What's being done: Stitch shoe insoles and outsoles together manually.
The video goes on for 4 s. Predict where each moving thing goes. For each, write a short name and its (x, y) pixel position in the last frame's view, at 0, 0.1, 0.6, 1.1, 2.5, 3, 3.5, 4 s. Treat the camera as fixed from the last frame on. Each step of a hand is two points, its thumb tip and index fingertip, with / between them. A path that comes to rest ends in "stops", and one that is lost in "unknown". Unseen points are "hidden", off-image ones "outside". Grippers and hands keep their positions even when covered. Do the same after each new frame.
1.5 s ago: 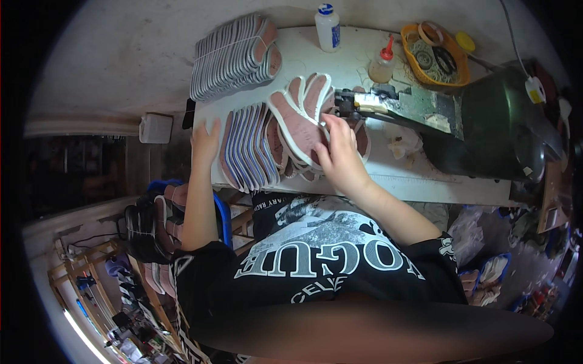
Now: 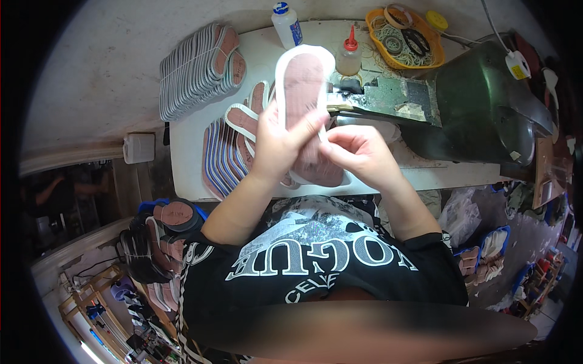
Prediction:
pink insole with white edging: (307, 114) (301, 114) (327, 110) (311, 101) (321, 136) (326, 125) (322, 97) (323, 96)
left hand: (318, 111)/(313, 99) (306, 88)/(303, 80) (324, 76)/(312, 75) (306, 49)/(283, 43) (328, 100)/(312, 122) (313, 88)/(299, 103) (317, 68)/(313, 31) (319, 91)/(310, 71)
right hand: (325, 149)/(316, 148) (322, 167)/(311, 160) (345, 152)/(336, 149) (325, 120)/(308, 125) (333, 125)/(325, 127) (326, 175)/(319, 177) (329, 124)/(317, 130) (325, 114)/(306, 116)

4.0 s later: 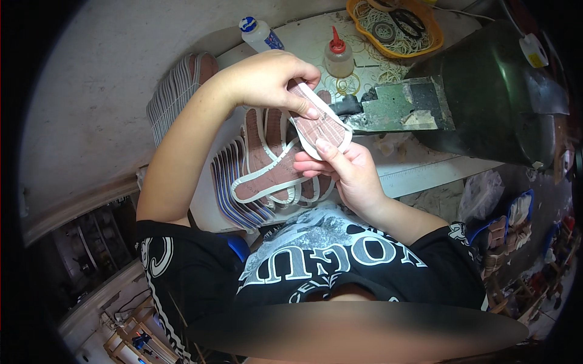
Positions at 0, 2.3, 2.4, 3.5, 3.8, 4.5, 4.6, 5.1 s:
pink insole with white edging: (318, 120) (269, 175) (270, 178) (262, 221) (261, 199) (280, 187) (280, 189) (286, 185)
left hand: (312, 116)/(298, 91) (252, 194)/(244, 173) (249, 194)/(244, 174) (244, 208)/(258, 193) (267, 213)/(262, 201) (276, 201)/(275, 200) (284, 201)/(281, 197) (281, 169)/(271, 152)
right hand: (325, 143)/(305, 146) (285, 200)/(279, 197) (283, 203)/(277, 200) (271, 243)/(278, 232) (285, 216)/(286, 212) (297, 201)/(304, 190) (303, 200)/(308, 192) (316, 214)/(322, 210)

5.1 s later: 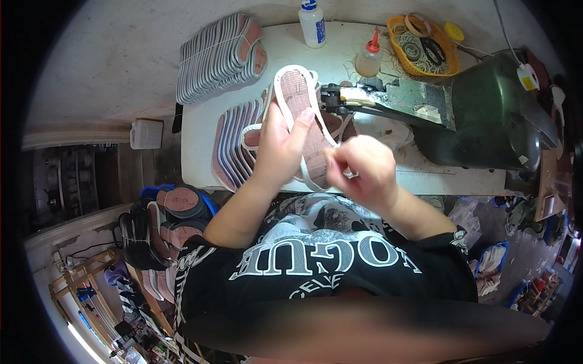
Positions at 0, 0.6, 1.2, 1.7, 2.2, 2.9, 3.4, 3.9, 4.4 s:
pink insole with white edging: (307, 129) (356, 116) (282, 134) (268, 135) (272, 111) stops
pink insole with white edging: (220, 155) (220, 155) (220, 155) (213, 154) (207, 153) (328, 145) (327, 113) (349, 105) (323, 111)
left hand: (308, 114)/(301, 99) (350, 79)/(336, 74) (258, 135)/(252, 135) (224, 120)/(233, 116) (220, 148)/(197, 152) (330, 128)/(337, 113) (340, 100)/(334, 86) (352, 75)/(341, 69) (321, 94)/(324, 82)
right hand: (328, 162)/(336, 156) (370, 140)/(357, 136) (300, 159)/(304, 149) (278, 168)/(281, 154) (286, 169)/(275, 135) (340, 156)/(313, 153) (343, 155)/(332, 152) (357, 150)/(343, 151) (343, 140)/(345, 126)

